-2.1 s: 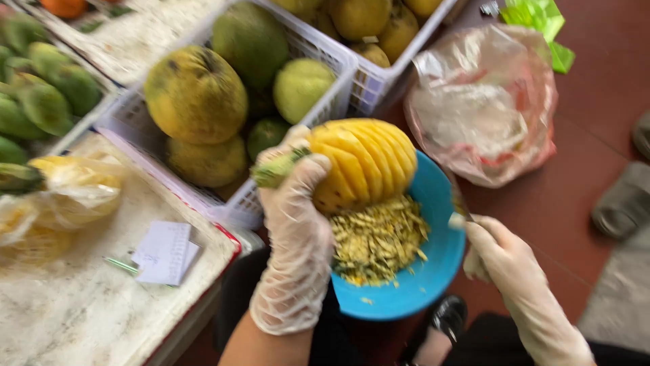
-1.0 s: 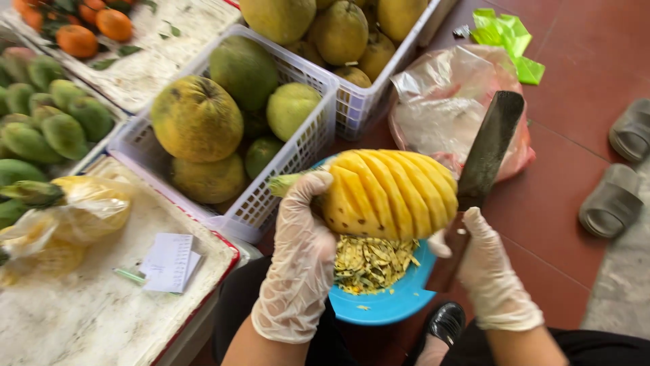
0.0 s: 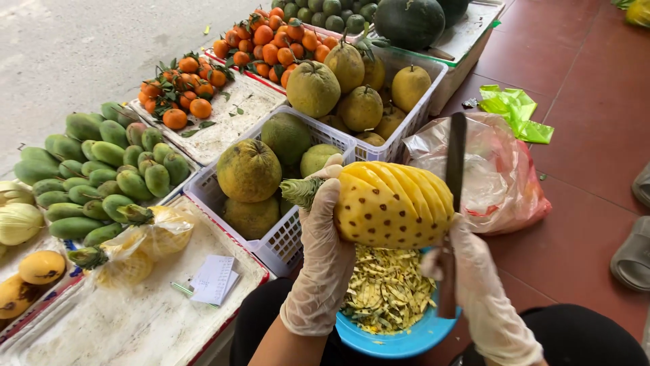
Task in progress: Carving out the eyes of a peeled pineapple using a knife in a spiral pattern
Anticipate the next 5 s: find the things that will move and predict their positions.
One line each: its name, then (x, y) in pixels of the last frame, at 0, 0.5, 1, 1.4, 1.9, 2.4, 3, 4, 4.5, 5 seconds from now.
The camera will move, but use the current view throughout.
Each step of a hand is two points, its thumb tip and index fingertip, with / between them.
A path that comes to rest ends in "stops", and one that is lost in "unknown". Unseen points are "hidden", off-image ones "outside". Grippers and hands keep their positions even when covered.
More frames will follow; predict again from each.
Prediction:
peeled yellow pineapple: (391, 204) (385, 180) (380, 172) (380, 173) (375, 183) (371, 182) (368, 181) (367, 178) (371, 169) (367, 176)
dark-bladed knife with wooden handle: (451, 213) (397, 229) (390, 228) (384, 217) (405, 239) (398, 235) (427, 213) (379, 240) (374, 226) (391, 237)
left hand: (334, 187)/(334, 171) (356, 172)/(347, 158) (355, 168)/(346, 155) (364, 177)/(354, 164) (346, 178)/(342, 165) (343, 176)/(340, 165) (336, 175)/(333, 163) (320, 172)/(320, 160) (331, 169)/(330, 159) (319, 172)/(321, 160)
right hand: (468, 219)/(446, 233) (402, 252)/(400, 272) (395, 246)/(396, 267) (387, 235)/(386, 261) (425, 252)/(395, 265) (416, 244)/(388, 257) (426, 241)/(401, 274) (383, 262)/(387, 283) (375, 247)/(373, 266) (409, 252)/(385, 257)

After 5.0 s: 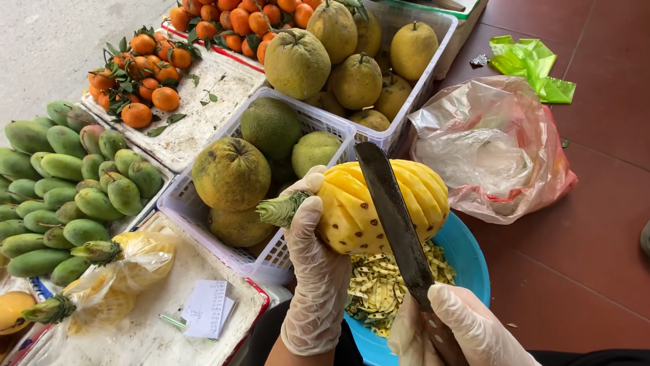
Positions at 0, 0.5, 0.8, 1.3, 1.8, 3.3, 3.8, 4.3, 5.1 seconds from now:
peeled yellow pineapple: (381, 206) (388, 211) (394, 214) (372, 200) (374, 197) (371, 206) (376, 206) (370, 204) (353, 196)
dark-bladed knife with wooden handle: (411, 262) (409, 253) (410, 239) (398, 263) (392, 266) (414, 261) (408, 241) (445, 240) (396, 264)
left hand: (313, 208)/(315, 185) (322, 210)/(321, 186) (337, 213)/(334, 189) (300, 200)/(305, 183) (303, 203)/(304, 184) (302, 203)/(308, 183) (311, 204)/(315, 181) (325, 207)/(323, 183) (289, 192)/(291, 186)
right hand: (437, 285)/(404, 287) (435, 273)/(404, 283) (432, 251)/(399, 315) (415, 299)/(412, 321) (401, 294)/(412, 327) (442, 283)/(403, 279) (427, 265)/(398, 287) (458, 286)/(424, 289) (408, 296)/(412, 312)

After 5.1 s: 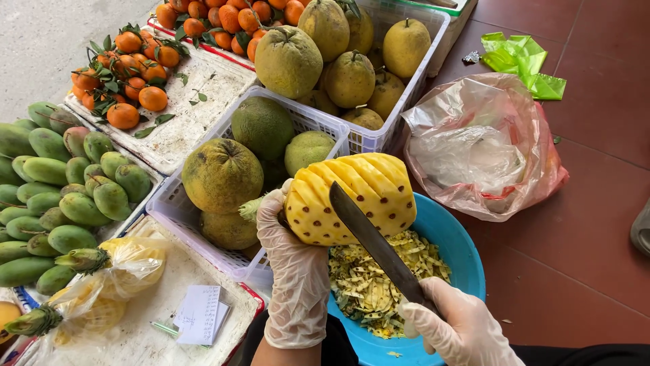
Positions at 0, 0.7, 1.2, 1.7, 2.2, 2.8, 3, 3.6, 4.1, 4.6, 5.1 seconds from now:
peeled yellow pineapple: (349, 198) (345, 193) (352, 197) (350, 202) (362, 207) (353, 197) (350, 196) (350, 197) (356, 201) (363, 206) (312, 199)
dark-bladed knife with wooden handle: (394, 266) (385, 259) (383, 250) (409, 249) (426, 225) (383, 260) (379, 258) (402, 251) (401, 251) (390, 233) (438, 260)
left hand: (283, 195)/(286, 188) (275, 198)/(282, 200) (282, 201)/(289, 211) (283, 206)/(287, 206) (298, 200)/(300, 189) (285, 199)/(288, 191) (285, 201)/(288, 195) (287, 201)/(288, 196) (293, 199)/(294, 192) (300, 197)/(298, 192) (267, 196)/(256, 192)
right hand: (407, 299)/(411, 315) (391, 289)/(403, 307) (403, 294)/(388, 306) (430, 268)/(398, 317) (446, 255)/(408, 299) (392, 289)/(396, 301) (387, 290)/(395, 307) (417, 273)/(391, 310) (416, 267)/(395, 308) (401, 245)/(381, 298) (444, 281)/(450, 307)

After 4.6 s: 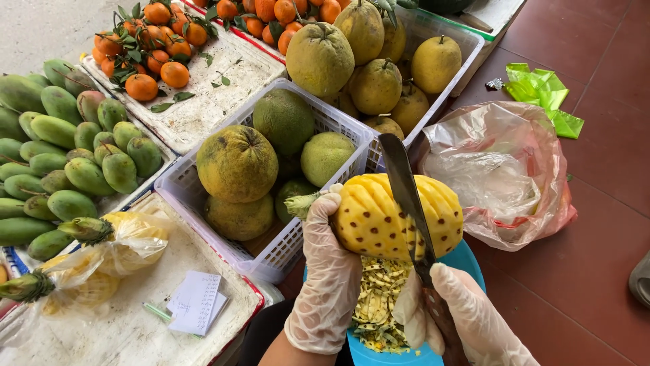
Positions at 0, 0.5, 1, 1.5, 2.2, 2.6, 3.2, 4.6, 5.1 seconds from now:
peeled yellow pineapple: (396, 217) (348, 203) (364, 211) (361, 221) (330, 231) (341, 226) (344, 222) (360, 223) (369, 223)
dark-bladed knife with wooden handle: (421, 249) (452, 281) (463, 347) (566, 336) (459, 304) (401, 294) (360, 285) (387, 280) (386, 272)
left hand: (332, 198)/(330, 192) (303, 193)/(290, 186) (308, 200)/(292, 188) (300, 211)/(291, 193) (273, 220)/(267, 208) (275, 218)/(275, 214) (276, 219)/(277, 223) (292, 215)/(292, 208) (305, 214)/(305, 206)
right hand: (434, 264)/(403, 314) (458, 304)/(459, 331) (471, 358)/outside outside (458, 321)/(437, 348) (394, 333)/(380, 340) (367, 328)/(363, 337) (400, 300)/(378, 355) (399, 289)/(379, 348)

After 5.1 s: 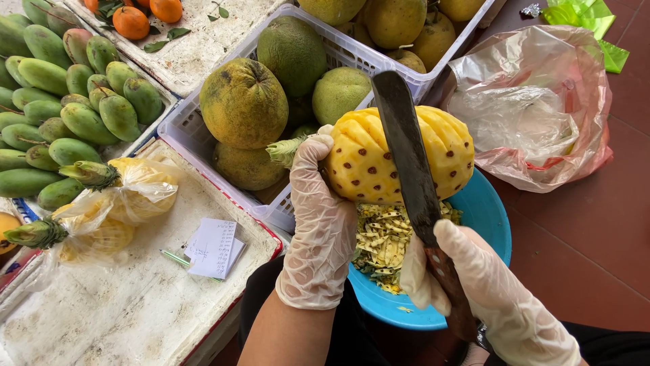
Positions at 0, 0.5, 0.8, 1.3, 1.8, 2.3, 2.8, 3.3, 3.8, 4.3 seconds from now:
peeled yellow pineapple: (398, 155) (419, 153) (430, 158) (438, 154) (436, 154) (439, 150) (441, 159) (453, 163) (434, 154) (432, 149)
dark-bladed knife with wooden handle: (421, 203) (434, 179) (491, 214) (430, 219) (429, 217) (462, 216) (454, 222) (457, 193) (434, 221) (432, 219)
left hand: (325, 146)/(324, 138) (349, 142)/(349, 130) (367, 145)/(369, 133) (366, 146)/(372, 136) (367, 147)/(362, 131) (378, 144)/(366, 129) (373, 146)/(374, 135) (395, 147)/(382, 132) (377, 127)/(357, 124) (384, 128)/(373, 120)
right hand: (439, 218)/(411, 283) (454, 191)/(423, 257) (493, 254)/(461, 286) (443, 254)/(440, 282) (440, 249)/(439, 283) (476, 244)/(438, 295) (474, 240)/(433, 296) (477, 206)/(441, 266) (448, 263)/(440, 288) (441, 264)/(446, 291)

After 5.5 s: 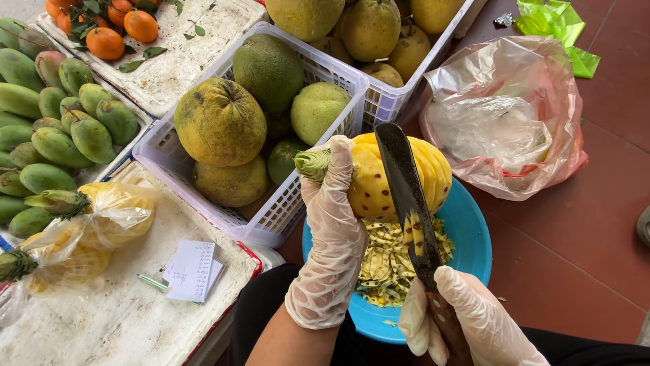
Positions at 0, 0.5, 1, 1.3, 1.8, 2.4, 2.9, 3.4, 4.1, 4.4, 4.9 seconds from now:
peeled yellow pineapple: (398, 177) (410, 182) (390, 164) (392, 162) (407, 167) (402, 169) (407, 175) (398, 173) (377, 156) (391, 160) (400, 163)
dark-bladed knife with wooden handle: (422, 244) (419, 220) (392, 244) (389, 234) (391, 220) (412, 238) (411, 231) (460, 226) (436, 257) (403, 233) (405, 235)
left hand: (340, 147)/(331, 141) (370, 158)/(359, 148) (298, 139)/(326, 142) (297, 143)/(352, 130) (333, 158)/(337, 153) (328, 151)/(329, 146) (340, 162)/(338, 158) (344, 159)/(332, 157) (315, 149)/(305, 146) (318, 149)/(312, 144) (327, 155)/(327, 150)
right hand: (440, 265)/(406, 320) (436, 226)/(402, 286) (399, 283)/(402, 304) (395, 269)/(397, 287) (393, 251)/(400, 279) (428, 256)/(403, 308) (420, 247)/(404, 298) (462, 257)/(431, 294) (439, 292)/(425, 318) (413, 274)/(415, 296) (414, 274)/(417, 296)

